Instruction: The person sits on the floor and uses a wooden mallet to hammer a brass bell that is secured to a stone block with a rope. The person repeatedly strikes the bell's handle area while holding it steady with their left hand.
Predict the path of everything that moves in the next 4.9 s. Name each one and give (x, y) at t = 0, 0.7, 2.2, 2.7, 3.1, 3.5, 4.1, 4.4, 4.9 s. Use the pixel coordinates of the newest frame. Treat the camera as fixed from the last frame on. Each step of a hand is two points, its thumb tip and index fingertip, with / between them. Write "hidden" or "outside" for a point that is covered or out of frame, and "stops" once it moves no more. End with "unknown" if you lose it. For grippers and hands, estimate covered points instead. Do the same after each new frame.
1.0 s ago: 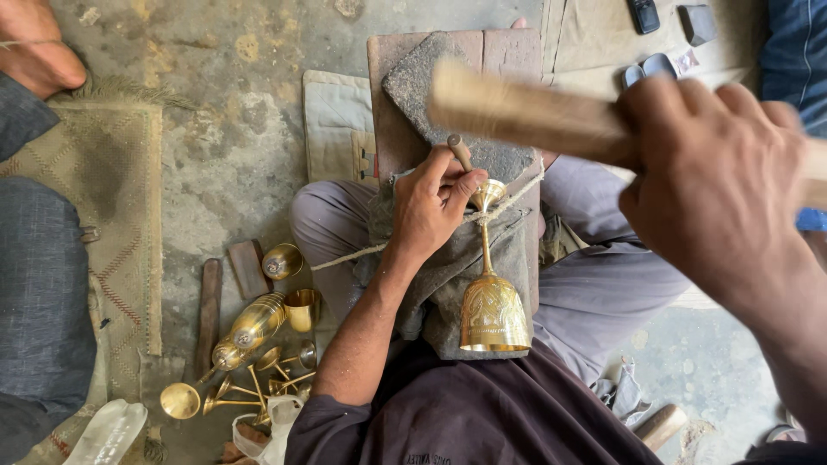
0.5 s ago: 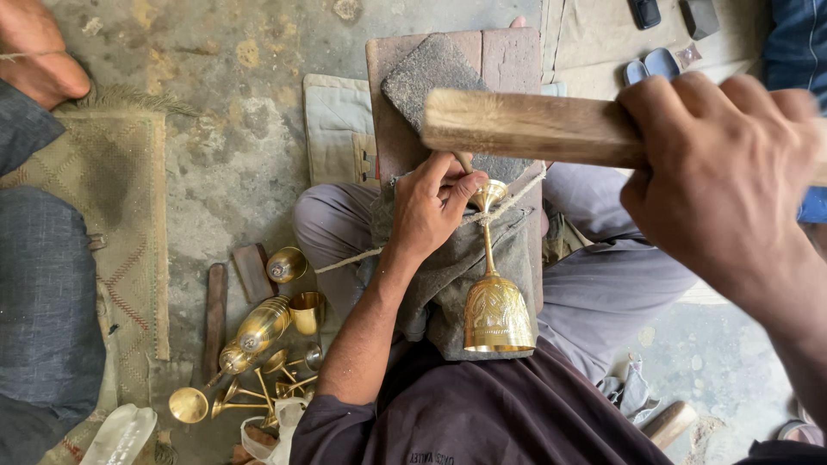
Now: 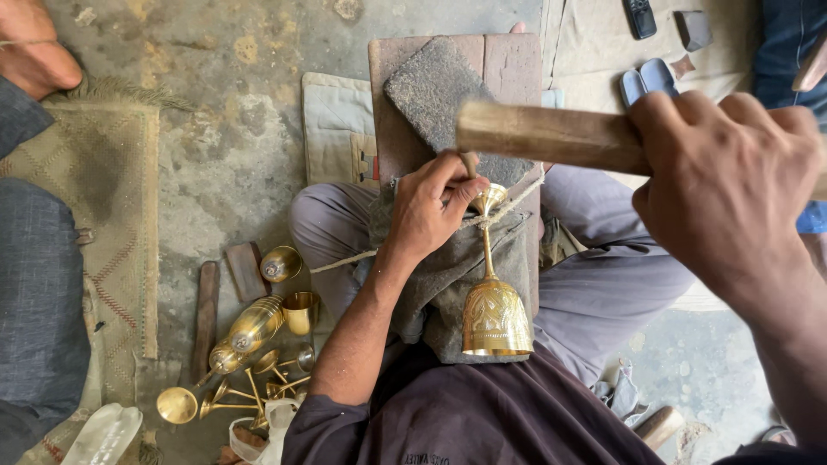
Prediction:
wooden mallet stick: (636, 145) (639, 156) (645, 307) (640, 303) (632, 291) (640, 201) (666, 149) (649, 175) (652, 163)
small metal chisel: (470, 167) (472, 168) (483, 305) (446, 293) (460, 169) (499, 162) (497, 156) (494, 158) (489, 151)
engraved brass bell-shaped goblet: (494, 294) (493, 294) (493, 283) (489, 285) (482, 288) stops
left hand: (485, 179)/(473, 167) (485, 183)/(478, 165) (472, 314)/(473, 297) (462, 312)/(455, 290) (482, 185)/(468, 163) (506, 180)/(498, 147) (504, 179)/(493, 144) (501, 183)/(491, 152) (500, 174)/(484, 149)
right hand: (667, 138)/(668, 133) (662, 163)/(670, 151) (608, 296)/(618, 293) (606, 294)/(622, 288) (602, 287)/(622, 282) (655, 246)/(675, 180) (674, 192)/(687, 145) (665, 195)/(681, 152) (636, 224)/(693, 165)

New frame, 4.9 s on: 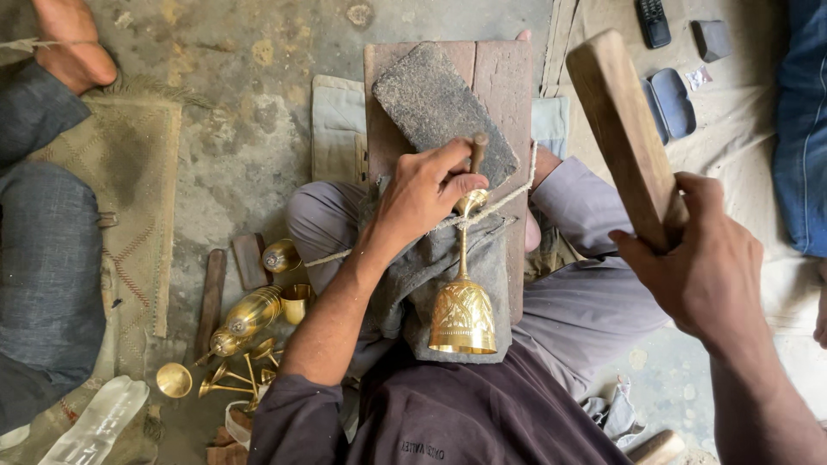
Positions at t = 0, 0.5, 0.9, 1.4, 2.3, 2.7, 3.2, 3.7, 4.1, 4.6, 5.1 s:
wooden mallet stick: (642, 174) (665, 164) (681, 148) (649, 170) (642, 125) (620, 144) (616, 190) (554, 295) (583, 282) (714, 188) (715, 171)
small metal chisel: (477, 156) (493, 163) (488, 160) (486, 160) (461, 173) (462, 168) (455, 175) (415, 171) (481, 145) (522, 160) (524, 162)
engraved brass bell-shaped goblet: (463, 294) (467, 295) (468, 294) (472, 296) (479, 296) (480, 296) (479, 293) (489, 283) (473, 291) stops
left hand: (487, 180)/(472, 154) (496, 184)/(494, 157) (493, 185)/(487, 151) (492, 183)/(481, 158) (475, 185)/(464, 179) (476, 183)/(465, 176) (470, 178)/(462, 161) (438, 184)/(426, 173) (496, 167)/(491, 136) (520, 184)/(523, 150) (518, 181)/(518, 156)
right hand: (625, 236)/(683, 178) (665, 204)/(692, 145) (685, 194)/(689, 158) (696, 203)/(691, 156) (666, 169)/(677, 117) (682, 164)/(667, 148) (635, 191)/(640, 180) (516, 342)/(531, 304) (547, 324)/(563, 291) (645, 246)/(689, 203) (660, 226)/(696, 200)

